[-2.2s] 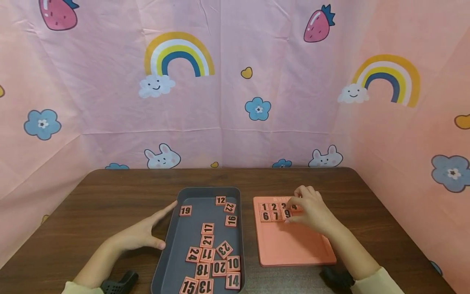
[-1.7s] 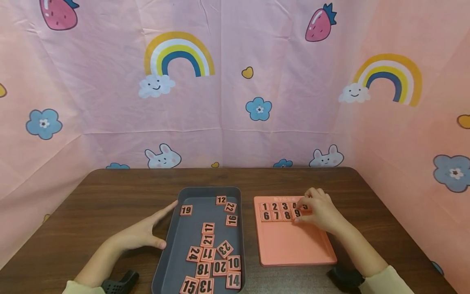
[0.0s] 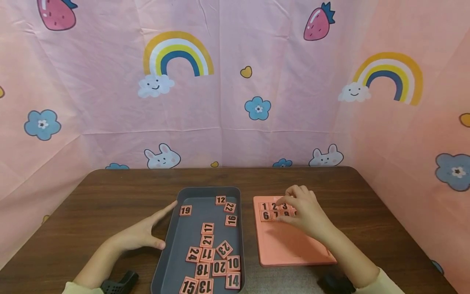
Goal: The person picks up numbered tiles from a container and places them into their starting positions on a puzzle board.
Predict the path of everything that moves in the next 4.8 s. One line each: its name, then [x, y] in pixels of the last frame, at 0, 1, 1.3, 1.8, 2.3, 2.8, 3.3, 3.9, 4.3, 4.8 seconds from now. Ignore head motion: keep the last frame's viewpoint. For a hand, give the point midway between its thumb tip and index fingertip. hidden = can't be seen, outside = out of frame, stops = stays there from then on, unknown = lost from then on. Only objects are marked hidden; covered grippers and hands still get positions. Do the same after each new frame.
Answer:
pink number 10 tile: [234, 263] [234, 263] [234, 263] [233, 261] [235, 254] [248, 239] [276, 227] [300, 214] [307, 213] [308, 214]
right hand: [269, 214] [222, 260] [222, 264] [225, 265] [225, 256] [239, 242] [268, 228] [290, 216] [297, 215] [298, 216]

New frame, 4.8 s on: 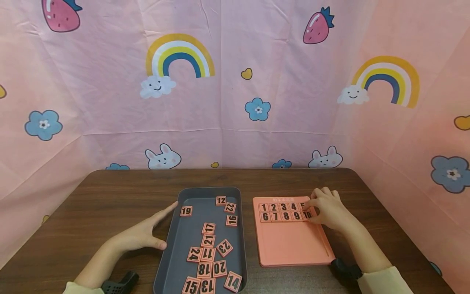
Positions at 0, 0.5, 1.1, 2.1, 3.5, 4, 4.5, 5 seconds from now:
pink number 11 tile: [208, 254] [208, 254] [208, 254] [208, 254] [204, 253] [205, 251] [208, 247] [232, 230]
right hand: [298, 217] [297, 216] [293, 213] [244, 228] [197, 252] [197, 248] [204, 246] [226, 235]

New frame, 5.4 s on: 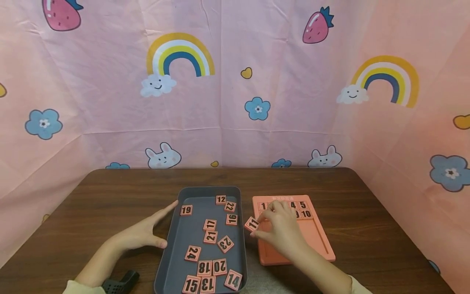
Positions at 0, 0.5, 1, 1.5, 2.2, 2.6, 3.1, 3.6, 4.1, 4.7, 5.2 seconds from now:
pink number 11 tile: [252, 225] [269, 227] [268, 226] [266, 224] hidden hidden hidden hidden hidden hidden hidden
right hand: [248, 230] [263, 232] [262, 233] [262, 230] [249, 219] [235, 214] [220, 203] [212, 200] stops

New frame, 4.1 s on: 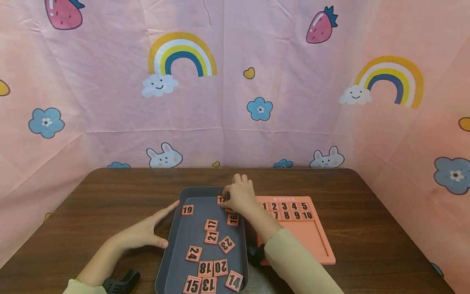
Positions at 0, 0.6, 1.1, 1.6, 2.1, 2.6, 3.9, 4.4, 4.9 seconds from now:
pink number 12 tile: [222, 200] [220, 202] [219, 199] [234, 206] [261, 216] [276, 222] stops
right hand: [214, 201] [213, 204] [213, 200] [227, 209] [254, 218] [269, 224] [270, 227] [268, 226] [265, 216]

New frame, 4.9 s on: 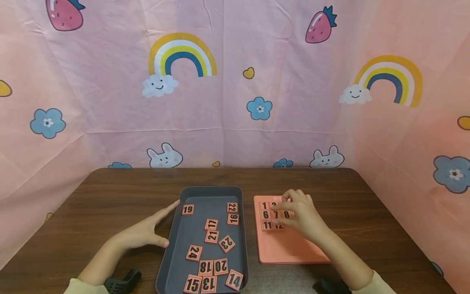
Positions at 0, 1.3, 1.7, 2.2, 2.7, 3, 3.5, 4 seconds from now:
pink number 13 tile: [209, 283] [209, 283] [209, 283] [209, 283] [208, 284] [207, 283] [209, 272] [238, 243]
right hand: [265, 216] [213, 241] [207, 256] [201, 274] [200, 279] [199, 282] [204, 271] [235, 248]

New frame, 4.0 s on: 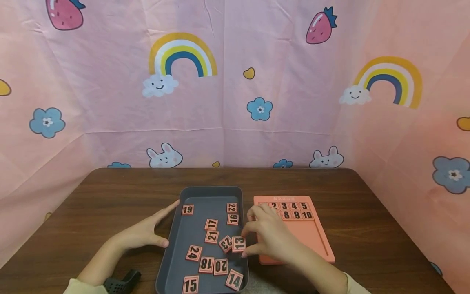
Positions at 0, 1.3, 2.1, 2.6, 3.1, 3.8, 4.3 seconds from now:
pink number 13 tile: [239, 243] [292, 226] stops
right hand: [235, 248] [287, 231] [284, 231] [274, 229] [240, 257] [223, 276] [227, 282]

